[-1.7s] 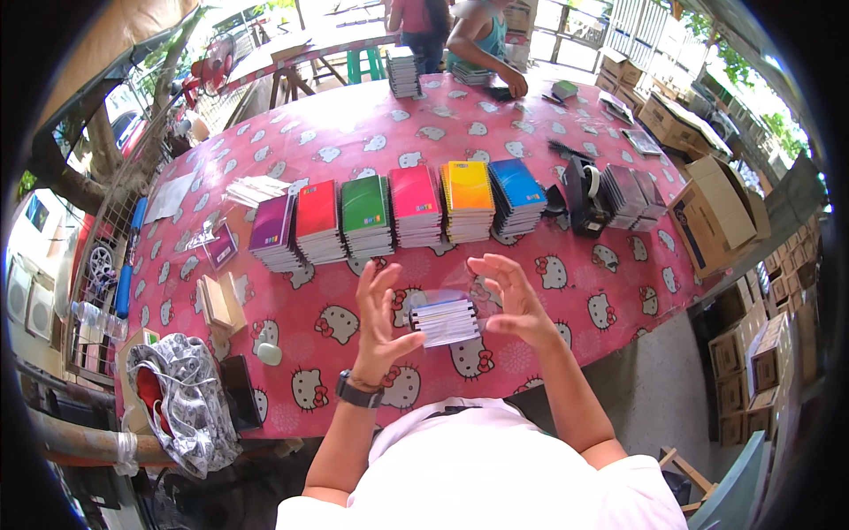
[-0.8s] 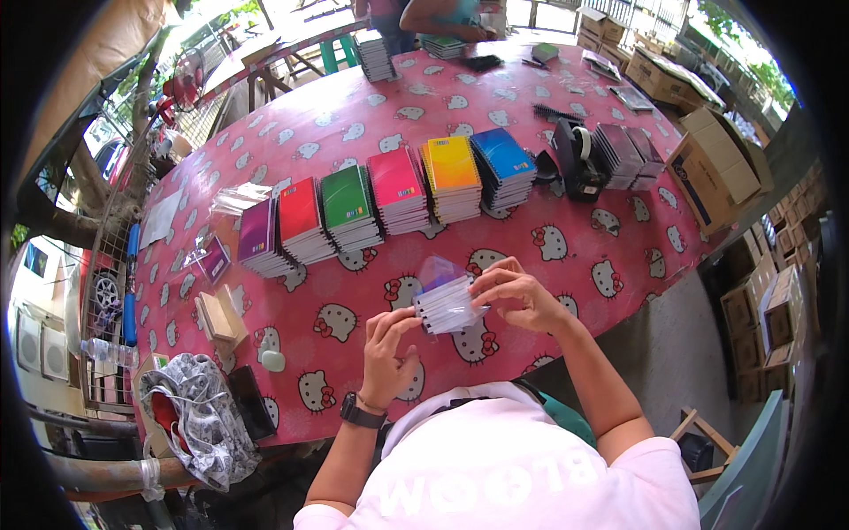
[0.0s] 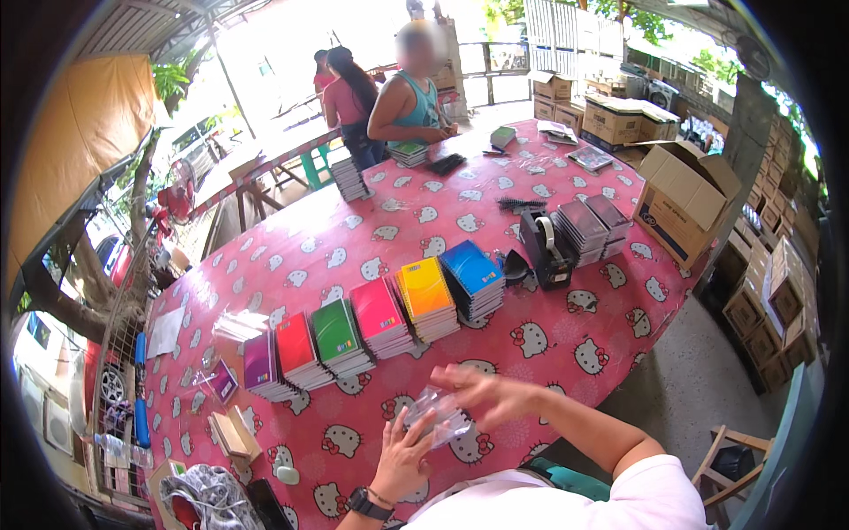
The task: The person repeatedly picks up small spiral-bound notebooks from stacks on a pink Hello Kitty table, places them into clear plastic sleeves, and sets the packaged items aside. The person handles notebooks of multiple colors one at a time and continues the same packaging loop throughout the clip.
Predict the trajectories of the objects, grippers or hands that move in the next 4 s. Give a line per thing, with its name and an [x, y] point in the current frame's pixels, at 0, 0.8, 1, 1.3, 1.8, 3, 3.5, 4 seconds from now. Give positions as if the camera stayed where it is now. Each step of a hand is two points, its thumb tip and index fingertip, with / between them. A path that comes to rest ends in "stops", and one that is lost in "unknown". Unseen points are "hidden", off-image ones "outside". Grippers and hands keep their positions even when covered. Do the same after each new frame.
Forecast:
left hand: [422, 462]/[446, 426] [425, 466]/[448, 429] [442, 465]/[452, 425] [439, 469]/[457, 424] [439, 472]/[447, 427] [446, 450]/[421, 397] [443, 436]/[441, 424] [427, 418]/[398, 394]
right hand: [480, 416]/[446, 399] [561, 274]/[563, 282] [573, 284]/[577, 284] [488, 348]/[494, 354] [447, 418]/[466, 389] [464, 443]/[437, 418] [446, 433]/[455, 426] [440, 417]/[441, 408]

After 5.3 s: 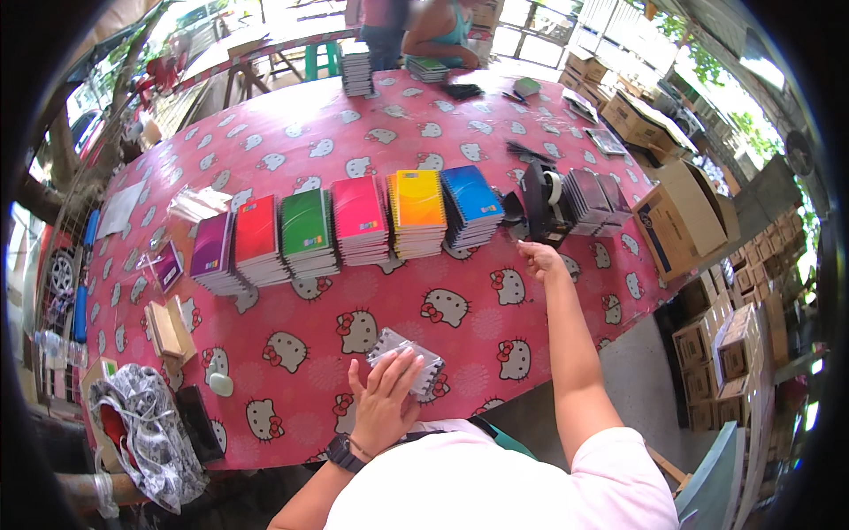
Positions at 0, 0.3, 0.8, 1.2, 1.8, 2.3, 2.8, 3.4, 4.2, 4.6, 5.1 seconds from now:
plastic-wrapped bundle of small spiral notebooks: [410, 364] [412, 366] [419, 366] [409, 342] [605, 260] [595, 180] [615, 189] stops
clear plastic sleeve: hidden hidden hidden hidden hidden hidden [144, 267] [144, 267] [161, 281] [166, 315] [272, 350]
left hand: [414, 406]/[421, 362] [417, 403]/[423, 360] [421, 400]/[437, 350] [413, 369]/[410, 308] [437, 332]/[428, 305] [419, 349]/[402, 331] [318, 454]/[303, 445] [296, 519]/[286, 517] [283, 516]/[274, 513] [240, 405]/[212, 395] [264, 370]/[269, 370]
right hand: [518, 238]/[517, 244] [409, 349]/[427, 338] [412, 343]/[428, 329] [423, 346]/[434, 319] [595, 276]/[628, 261] [590, 191]/[616, 177] [335, 387]/[325, 389] [183, 324]/[181, 322] [162, 259]/[163, 256] [173, 295]/[167, 290] [334, 281]/[333, 278]

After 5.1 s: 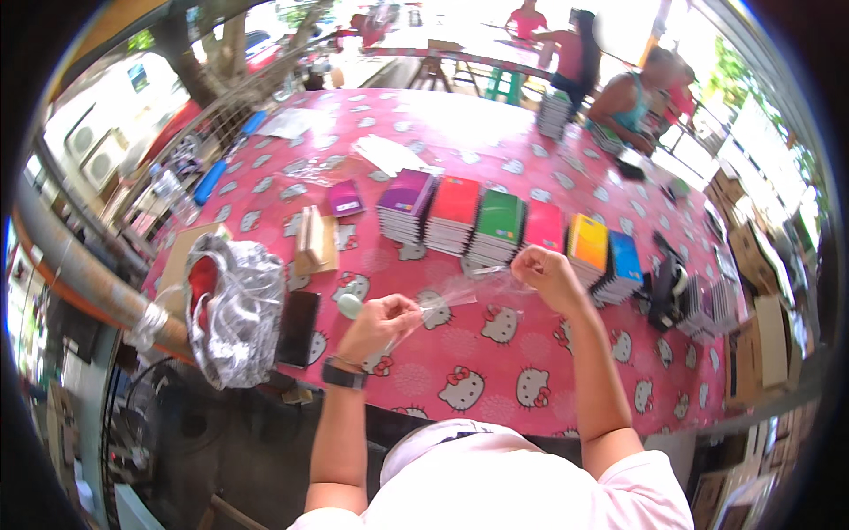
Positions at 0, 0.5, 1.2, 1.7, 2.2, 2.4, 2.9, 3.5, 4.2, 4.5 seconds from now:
clear plastic sleeve: [458, 291] [471, 328] [481, 335] [465, 323] [484, 337] [510, 333] [510, 333] [510, 333] hidden hidden
purple spiral notebook: [406, 191] [406, 191] [406, 191] [406, 191] [399, 225] [499, 309] [486, 342] [487, 344] [478, 372] [485, 377]
red spiral notebook: [455, 200] [455, 200] [455, 200] [455, 200] [455, 200] [455, 200] [448, 196] [456, 189] [498, 337] [492, 339]
left hand: [416, 310]/[417, 313] [433, 300]/[431, 304] [451, 347]/[434, 350] [480, 350]/[483, 330] [470, 329]/[463, 318] [451, 311]/[460, 310] [477, 333]/[481, 330] [477, 335]/[481, 332] [484, 327]/[486, 327] [480, 338]/[479, 333]
right hand: [516, 269]/[516, 266] [507, 329]/[502, 307] [499, 353]/[518, 314] [473, 273]/[468, 262] [418, 216]/[411, 209] [510, 277]/[504, 269] [440, 207]/[445, 189] [424, 220]/[422, 209] [494, 313]/[483, 302] [497, 233]/[495, 215]

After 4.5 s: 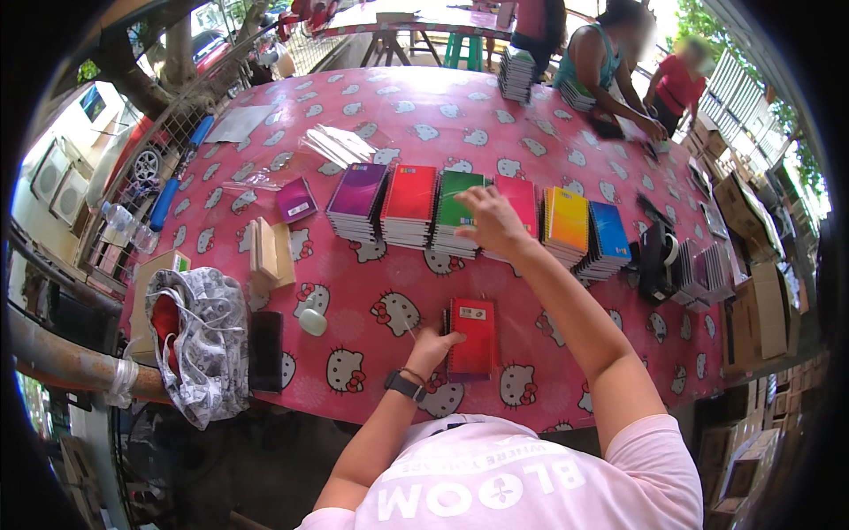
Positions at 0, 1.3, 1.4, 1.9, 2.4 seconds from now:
red spiral notebook: [472, 335] [475, 324] [477, 329] [468, 300] [462, 300]
green spiral notebook: [458, 197] [498, 330] [500, 339] [485, 303] [492, 316]
pink spiral notebook: [519, 201] [519, 201] [519, 201] [510, 211] [509, 320]
left hand: [459, 334]/[458, 327] [470, 341]/[460, 343] [478, 340]/[470, 341] [483, 318]/[474, 299] [482, 314]/[462, 310]
right hand: [466, 220]/[462, 200] [534, 198]/[539, 184] [538, 198]/[541, 176] [512, 199]/[522, 175] [524, 239]/[536, 218]

